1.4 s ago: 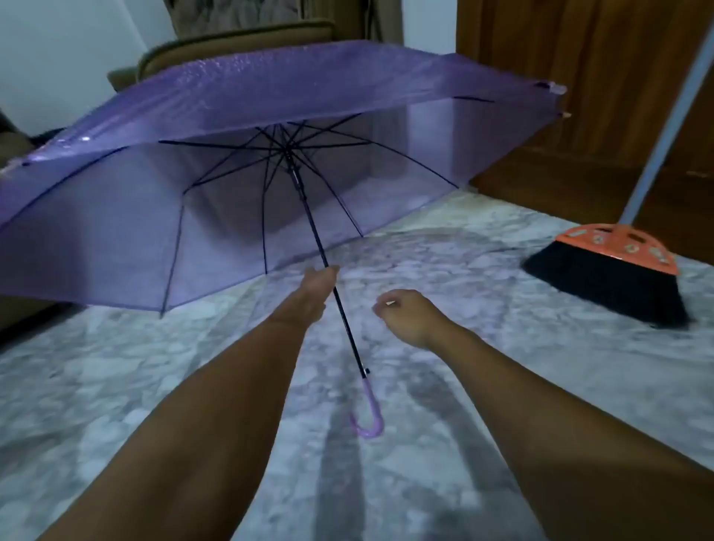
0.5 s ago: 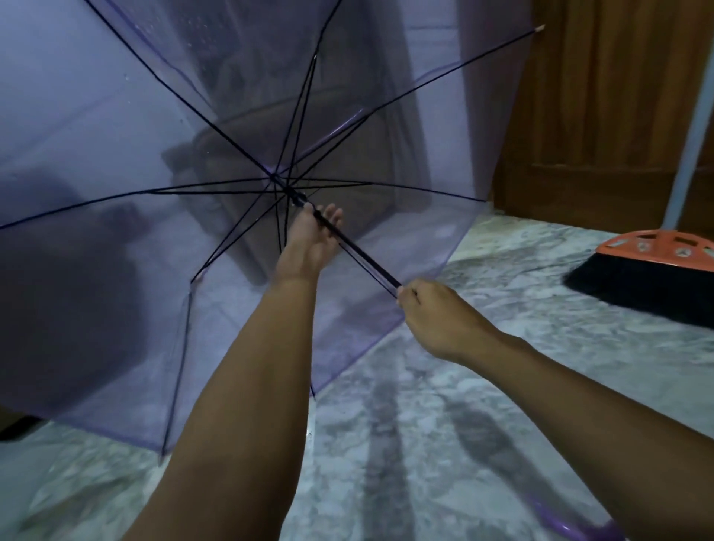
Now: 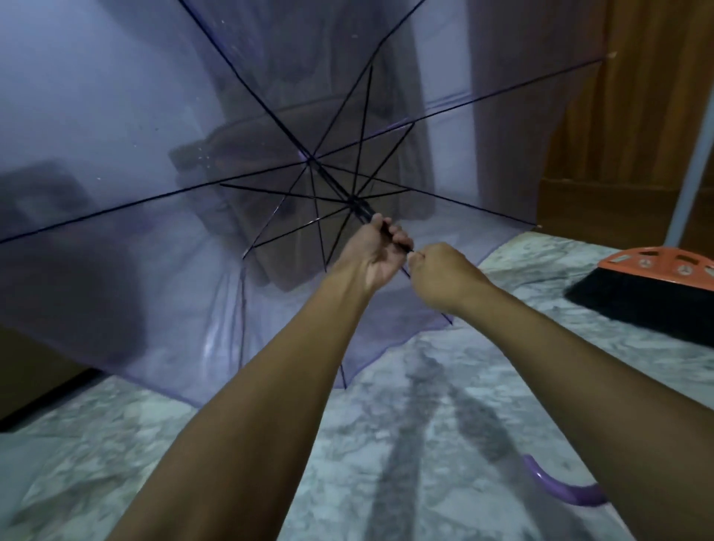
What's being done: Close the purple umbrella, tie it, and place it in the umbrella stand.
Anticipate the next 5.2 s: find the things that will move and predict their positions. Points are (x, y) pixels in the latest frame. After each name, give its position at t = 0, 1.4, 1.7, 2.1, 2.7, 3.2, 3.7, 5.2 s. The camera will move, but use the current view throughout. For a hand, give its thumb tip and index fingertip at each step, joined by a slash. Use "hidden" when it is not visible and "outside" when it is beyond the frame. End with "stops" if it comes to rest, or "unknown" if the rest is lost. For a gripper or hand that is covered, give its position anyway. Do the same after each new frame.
translucent purple umbrella: (340, 195) (319, 184) (386, 161) (389, 153) (417, 181) (392, 241) (387, 177) hidden
left hand: (377, 221)/(387, 228) (350, 207)/(360, 212) (413, 200)/(426, 212) (430, 189)/(447, 200) (431, 231)/(433, 254) (400, 281)/(376, 210) (356, 176)/(354, 156) unknown
right hand: (411, 256)/(417, 276) (405, 254)/(411, 286) (422, 216)/(414, 247) (441, 203)/(435, 234) (469, 211)/(464, 242) (451, 229)/(466, 260) (488, 36)/outside unknown

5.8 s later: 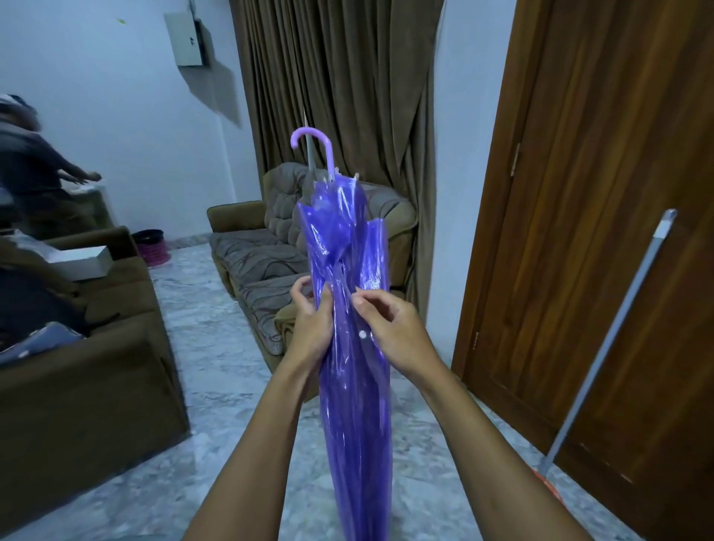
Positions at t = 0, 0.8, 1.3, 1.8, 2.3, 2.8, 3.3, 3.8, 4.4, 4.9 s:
translucent purple umbrella: (348, 329) (329, 331) (325, 335) (325, 338) (325, 339) (322, 341) (318, 346) (316, 348) (314, 348) (322, 344)
left hand: (332, 280)/(320, 278) (311, 291)/(292, 274) (313, 300)/(308, 287) (308, 299)/(304, 284) (309, 303)/(307, 289) (306, 308)/(307, 293) (300, 309)/(299, 294) (296, 311)/(295, 297) (297, 313)/(295, 300) (303, 315)/(299, 304)
right hand: (356, 301)/(349, 299) (358, 286)/(353, 292) (364, 285)/(355, 306) (346, 300)/(355, 300) (330, 315)/(337, 310) (335, 300)/(342, 322) (335, 288)/(342, 279) (320, 305)/(322, 277) (354, 291)/(343, 301) (341, 304)/(335, 308)

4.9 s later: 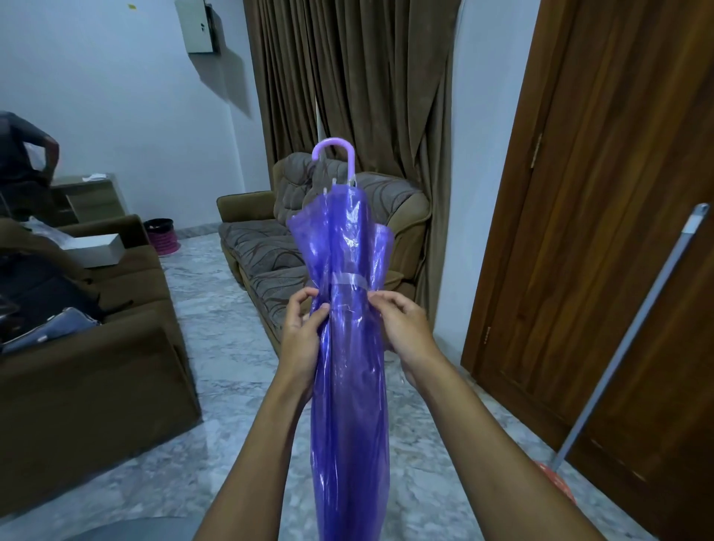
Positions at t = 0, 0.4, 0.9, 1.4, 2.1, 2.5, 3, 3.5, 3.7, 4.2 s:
translucent purple umbrella: (349, 335) (355, 337) (353, 335) (344, 323) (352, 329) (362, 316) (336, 293) (333, 292) (334, 286) (332, 282)
left hand: (330, 305)/(326, 294) (355, 305)/(345, 291) (358, 311)/(356, 304) (334, 304)/(323, 278) (352, 307)/(350, 281) (374, 330)/(362, 278) (342, 314)/(326, 273) (333, 311)/(336, 275) (331, 298)/(317, 260) (340, 299)/(323, 258)
right hand: (368, 294)/(362, 299) (374, 297)/(371, 300) (369, 285)/(370, 292) (370, 287)/(364, 289) (377, 301)/(375, 306) (379, 286)/(375, 291) (360, 281)/(355, 283) (352, 276)/(360, 280) (357, 270)/(360, 277) (361, 270)/(353, 272)

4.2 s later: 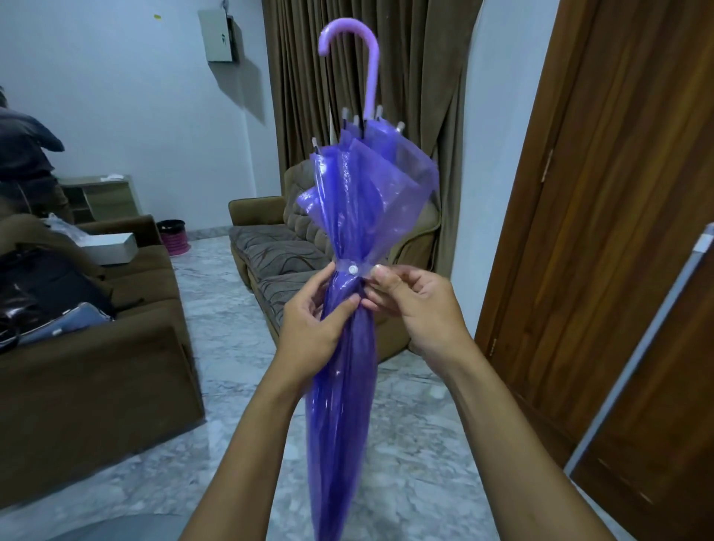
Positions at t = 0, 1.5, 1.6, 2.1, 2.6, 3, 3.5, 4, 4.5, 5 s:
translucent purple umbrella: (349, 284) (361, 294) (361, 296) (365, 298) (380, 290) (388, 277) (370, 267) (368, 276) (372, 300) (369, 291)
left hand: (356, 300)/(340, 262) (365, 318)/(364, 285) (369, 317)/(364, 282) (384, 323)/(367, 269) (381, 323)/(378, 284) (384, 301)/(377, 266) (376, 303)/(362, 265) (364, 309)/(373, 277) (368, 288)/(367, 246) (381, 298)/(366, 252)
right hand: (377, 273)/(370, 275) (381, 282)/(377, 286) (381, 281)/(377, 287) (395, 286)/(384, 281) (399, 288)/(388, 291) (400, 277)/(402, 277) (394, 277)/(386, 274) (388, 280)/(383, 272) (395, 275)/(388, 266) (388, 274)/(379, 272)

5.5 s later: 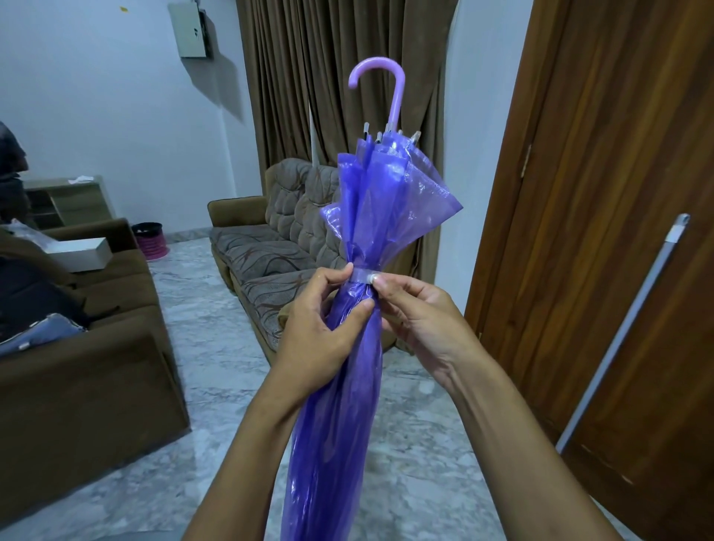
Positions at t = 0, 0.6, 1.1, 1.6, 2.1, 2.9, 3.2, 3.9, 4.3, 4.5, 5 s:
translucent purple umbrella: (355, 299) (364, 302) (428, 299) outside outside hidden hidden hidden outside outside outside
left hand: (372, 303)/(360, 277) (368, 307)/(368, 277) (433, 334)/(418, 292) (653, 373)/(628, 319) outside unknown
right hand: (373, 280)/(365, 278) (377, 285)/(382, 282) (421, 281)/(442, 263) (676, 305)/(696, 287) outside unknown

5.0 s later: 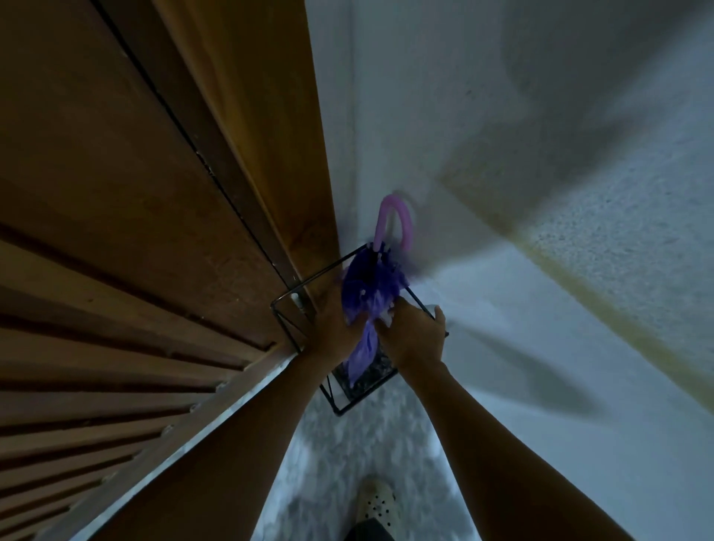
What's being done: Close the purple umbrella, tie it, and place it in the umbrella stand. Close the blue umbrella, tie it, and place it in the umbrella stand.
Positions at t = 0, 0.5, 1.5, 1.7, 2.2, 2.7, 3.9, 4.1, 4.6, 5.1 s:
translucent purple umbrella: (371, 296) (355, 289) hidden hidden hidden hidden hidden hidden hidden hidden
left hand: (381, 308)/(353, 271) (346, 308)/(335, 279) unknown
right hand: (378, 310)/(389, 304) (380, 288)/(386, 270) unknown

